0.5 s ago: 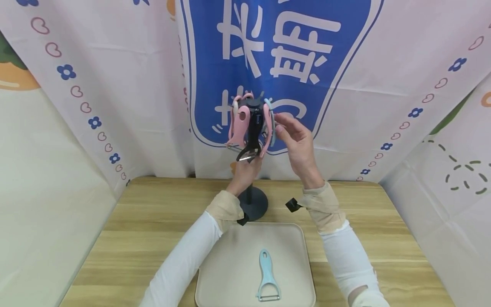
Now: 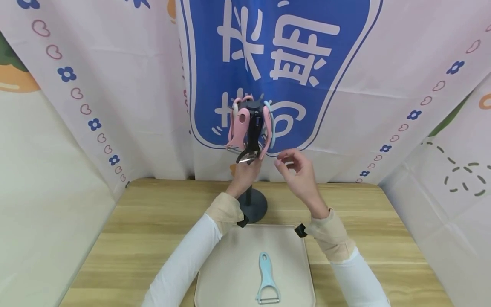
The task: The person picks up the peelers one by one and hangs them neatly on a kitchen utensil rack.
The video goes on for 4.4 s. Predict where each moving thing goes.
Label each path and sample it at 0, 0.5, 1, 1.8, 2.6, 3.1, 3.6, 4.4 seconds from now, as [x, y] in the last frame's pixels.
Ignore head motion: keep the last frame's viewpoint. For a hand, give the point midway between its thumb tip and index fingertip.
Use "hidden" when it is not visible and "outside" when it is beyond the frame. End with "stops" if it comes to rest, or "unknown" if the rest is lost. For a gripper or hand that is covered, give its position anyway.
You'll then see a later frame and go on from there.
light blue peeler: [267, 277] [267, 277] [267, 277] [264, 273] [270, 256] [275, 244] [286, 224] [289, 172]
right hand: [270, 161] [266, 210] [265, 255] [255, 270] [262, 255] [266, 243] [275, 224] [284, 174]

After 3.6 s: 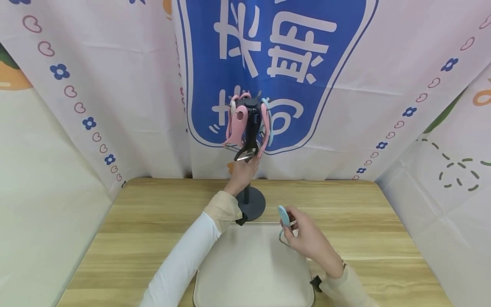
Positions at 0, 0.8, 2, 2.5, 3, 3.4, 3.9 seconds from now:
light blue peeler: [285, 222] [287, 169] [277, 118] [270, 106] [268, 108] [269, 112] [268, 114]
right hand: [273, 222] [282, 172] [273, 120] [266, 108] [262, 106] [260, 109] [259, 114]

